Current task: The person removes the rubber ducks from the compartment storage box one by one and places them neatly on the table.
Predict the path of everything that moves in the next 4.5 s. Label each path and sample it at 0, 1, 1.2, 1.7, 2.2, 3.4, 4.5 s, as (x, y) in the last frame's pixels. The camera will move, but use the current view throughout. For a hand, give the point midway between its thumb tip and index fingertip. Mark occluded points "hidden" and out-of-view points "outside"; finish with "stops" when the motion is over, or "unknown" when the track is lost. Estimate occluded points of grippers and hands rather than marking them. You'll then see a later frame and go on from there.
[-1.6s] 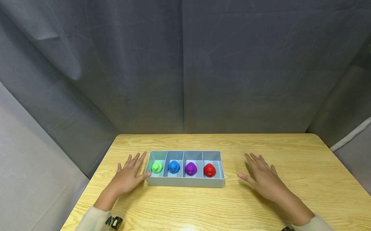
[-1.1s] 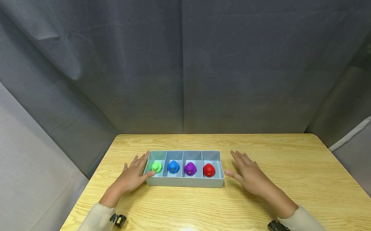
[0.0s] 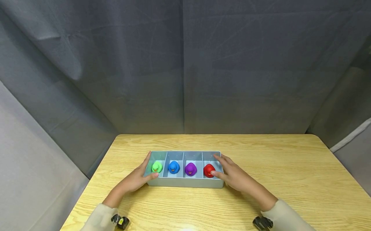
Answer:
red rubber duck: (209, 171) (209, 171) (209, 171) (209, 171) (210, 170) (211, 167) (213, 162)
right hand: (217, 161) (214, 168) (214, 168) (215, 170) (215, 168) (217, 165) (219, 160)

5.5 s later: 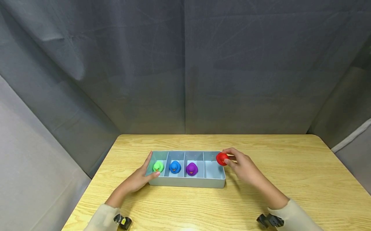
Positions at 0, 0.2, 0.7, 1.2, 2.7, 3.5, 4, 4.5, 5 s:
red rubber duck: (222, 158) (225, 159) (230, 160) (233, 162) (234, 168) stops
right hand: (227, 156) (230, 156) (235, 157) (238, 158) (239, 165) (239, 165) (238, 163) (236, 159) (231, 157)

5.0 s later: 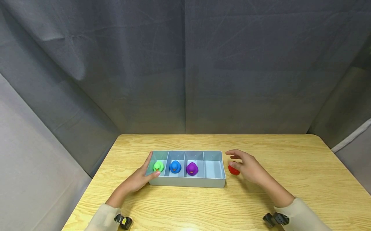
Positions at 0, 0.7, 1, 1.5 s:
right hand: (231, 157) (221, 156) (215, 156) (207, 158)

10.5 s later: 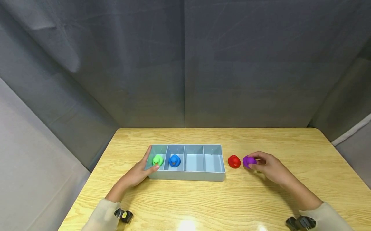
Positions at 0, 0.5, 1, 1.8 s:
right hand: (251, 161) (251, 163) (252, 162) (244, 156)

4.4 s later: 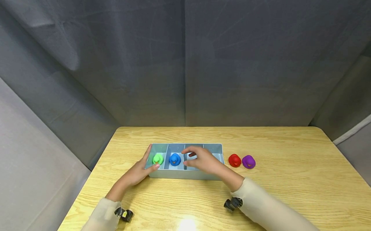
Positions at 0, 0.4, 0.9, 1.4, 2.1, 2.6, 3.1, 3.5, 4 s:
blue rubber duck: (175, 160) (175, 160) (175, 160) (175, 160) (176, 162) (175, 161) (174, 157) (176, 153) (180, 151)
right hand: (188, 157) (182, 157) (179, 155) (178, 157) (179, 159) (179, 157) (179, 153) (180, 150) (185, 149)

